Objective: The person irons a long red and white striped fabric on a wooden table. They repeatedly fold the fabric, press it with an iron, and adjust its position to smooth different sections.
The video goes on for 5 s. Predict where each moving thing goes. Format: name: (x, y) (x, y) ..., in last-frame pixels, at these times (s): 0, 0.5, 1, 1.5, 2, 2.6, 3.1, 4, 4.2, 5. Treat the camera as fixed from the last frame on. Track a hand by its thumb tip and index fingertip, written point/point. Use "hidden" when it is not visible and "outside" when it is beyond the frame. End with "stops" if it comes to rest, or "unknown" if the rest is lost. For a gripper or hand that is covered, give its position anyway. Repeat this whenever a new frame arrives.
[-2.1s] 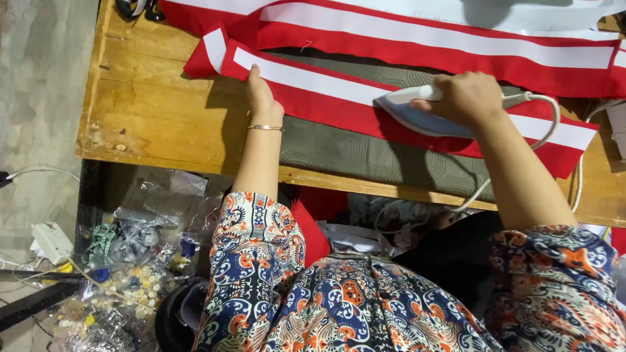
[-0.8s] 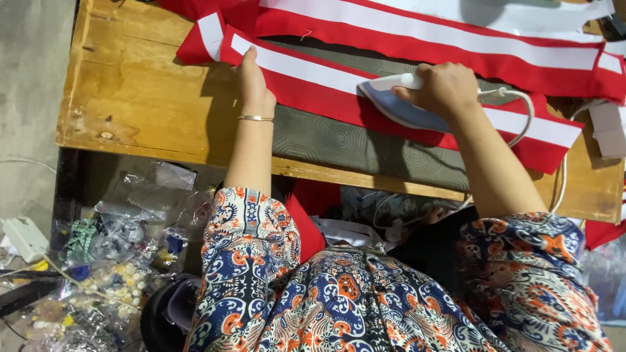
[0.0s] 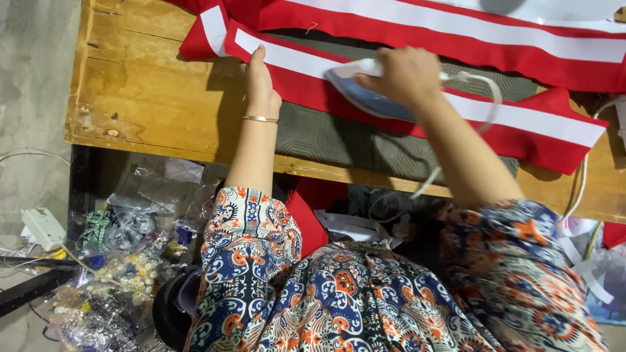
blue and white electric iron: (377, 90) (382, 89) (396, 95) (423, 55) (382, 76) (381, 74) (394, 78) (449, 94) (442, 91) (363, 74)
red fabric strip with white stripe: (391, 101) (387, 94) (397, 99) (357, 85) (347, 74) (359, 74) (355, 75) (368, 82) (368, 83) (373, 88)
left hand: (259, 48)/(255, 50) (286, 71)/(289, 73) (319, 91)/(318, 108) (177, 58)/(177, 63) (241, 45)/(234, 48) (252, 48)/(238, 53) (263, 49)/(258, 57) (256, 58)/(262, 53) (276, 62)/(276, 57) (289, 66)/(282, 71)
right hand: (356, 77)/(389, 69) (360, 76)/(392, 62) (379, 81)/(409, 75) (413, 31)/(453, 29) (359, 64)/(390, 51) (358, 61)/(390, 50) (373, 67)/(401, 54) (435, 78)/(469, 75) (426, 77)/(459, 69) (338, 60)/(368, 52)

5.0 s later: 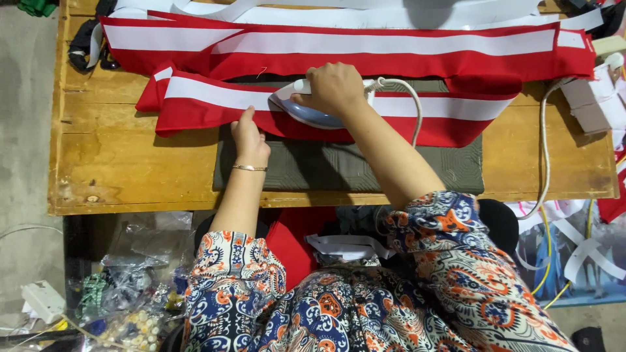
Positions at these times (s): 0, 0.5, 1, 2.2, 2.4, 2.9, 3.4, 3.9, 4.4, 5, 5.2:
blue and white electric iron: (318, 104) (359, 110) (336, 102) (394, 96) (370, 114) (384, 129) (551, 78) (566, 119) (527, 126) stops
red fabric strip with white stripe: (333, 113) (310, 114) (338, 110) (284, 103) (262, 102) (255, 114) (280, 110) (290, 112) (258, 116) stops
red fabric strip with white stripe: (362, 51) (362, 51) (362, 51) (362, 51) (362, 51) (362, 51) (362, 51) (362, 51) (362, 51) (360, 59) (346, 47)
left hand: (252, 108)/(247, 114) (255, 111)/(243, 117) (261, 112)/(254, 117) (246, 100)/(249, 101) (211, 107)/(214, 110) (215, 106)/(220, 100) (263, 105)/(257, 102) (285, 109)/(298, 120) (269, 71)/(278, 70) (284, 71)/(282, 76) (299, 83)/(293, 86)
right hand: (292, 96)/(319, 84) (368, 102)/(391, 89) (307, 95)/(332, 84) (387, 67)/(425, 61) (350, 93)/(384, 87) (359, 108)/(390, 102) (537, 102)/(561, 91) (537, 136)/(568, 142) (456, 132)/(484, 131) (353, 74)/(333, 89) (357, 47)/(345, 58)

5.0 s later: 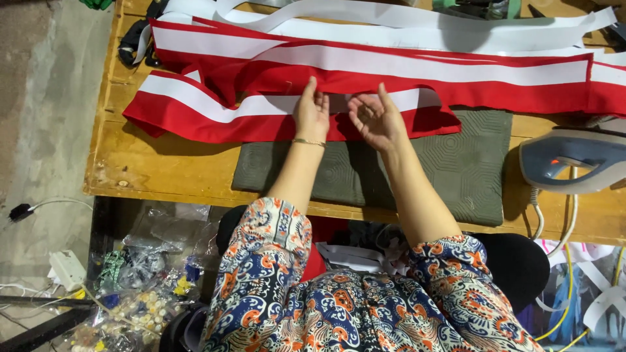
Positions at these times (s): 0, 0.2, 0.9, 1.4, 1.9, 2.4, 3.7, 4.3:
red fabric strip with white stripe: (391, 70) (376, 57) (322, 49) (310, 65) (318, 102) (302, 94) (340, 47) (335, 108)
left hand: (315, 76)/(312, 80) (328, 88)/(322, 90) (222, 37)/(226, 31) (140, 44)/(131, 50) (190, 91)/(173, 99) (190, 108)/(183, 112) (159, 26)/(160, 17) (176, 76)/(178, 77)
right hand: (382, 85)/(361, 97) (390, 59)/(377, 68) (438, 48)/(437, 22) (434, 73)/(438, 67) (365, 116)/(361, 123) (384, 76)/(382, 87) (463, 85)/(483, 98) (457, 113)/(479, 93)

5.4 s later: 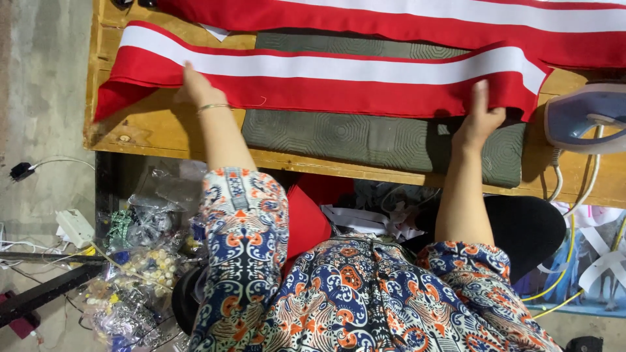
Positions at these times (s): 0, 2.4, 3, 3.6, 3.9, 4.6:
blue and white electric iron: (589, 117) (623, 42) (322, 49) (302, 45) (285, 38) (285, 47)
red fabric strip with white stripe: (323, 82) (326, 78) (293, 62) stops
left hand: (187, 65)/(180, 87) (321, 73)/(305, 47) (232, 51)/(214, 61) (224, 55)/(211, 74) (224, 54)/(213, 79) (224, 53)/(229, 61)
right hand: (482, 82)/(487, 80) (603, 29)/(590, 5) (323, 55)/(345, 35) (308, 46)/(327, 26) (288, 43)/(309, 24) (286, 51)/(306, 30)

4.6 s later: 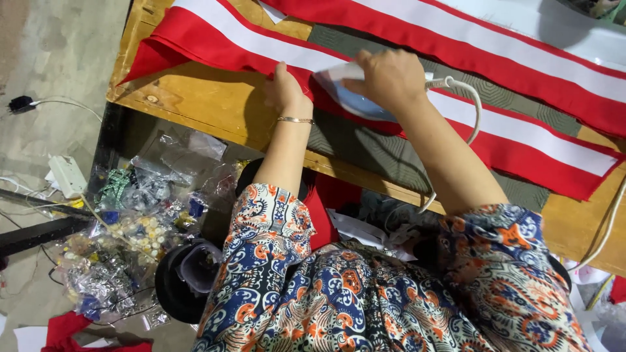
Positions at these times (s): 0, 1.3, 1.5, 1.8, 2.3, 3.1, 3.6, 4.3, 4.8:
blue and white electric iron: (362, 91) (396, 112) (383, 108) (464, 137) (472, 135) (467, 143) (499, 155) (476, 144) (476, 144)
red fabric strip with white stripe: (342, 86) (354, 91) (366, 100) (368, 101) (373, 99) (375, 108) stops
left hand: (279, 65)/(278, 71) (294, 68)/(296, 68) (292, 66)/(295, 66) (307, 64)/(311, 69) (305, 64)/(312, 62) (282, 59)/(292, 51) (277, 61)/(286, 59) (301, 70)/(302, 71) (295, 73)/(306, 67)
right hand: (343, 78)/(369, 61) (366, 96)/(399, 82) (353, 89)/(380, 75) (439, 117)/(472, 115) (443, 110)/(474, 108) (426, 122)/(458, 117) (470, 137)/(515, 133) (434, 122)/(468, 120) (444, 127)/(484, 123)

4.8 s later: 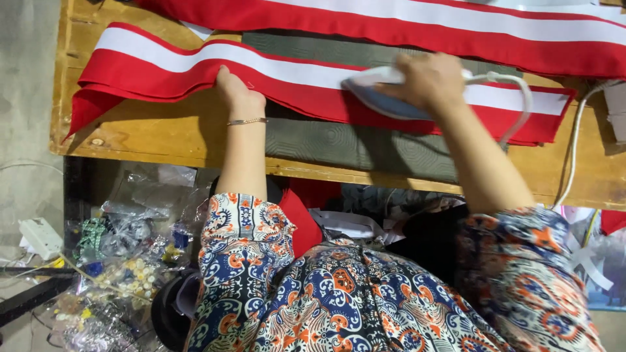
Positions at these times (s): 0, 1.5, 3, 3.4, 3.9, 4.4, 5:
blue and white electric iron: (393, 93) (376, 96) (605, 131) (591, 145) (588, 150) stops
red fabric strip with white stripe: (308, 88) (310, 94) (309, 74) (306, 80) (318, 51) (354, 41) (402, 7)
left hand: (221, 67)/(232, 60) (221, 70)/(230, 63) (231, 48)/(238, 38) (242, 57)/(252, 52) (310, 61)/(317, 55) (336, 56)/(352, 52) (242, 29)/(242, 24)
right hand: (375, 87)/(411, 75) (356, 88)/(387, 77) (587, 153)/(611, 145) (568, 167)/(598, 177) (400, 126)/(368, 137) (390, 56)/(344, 56) outside

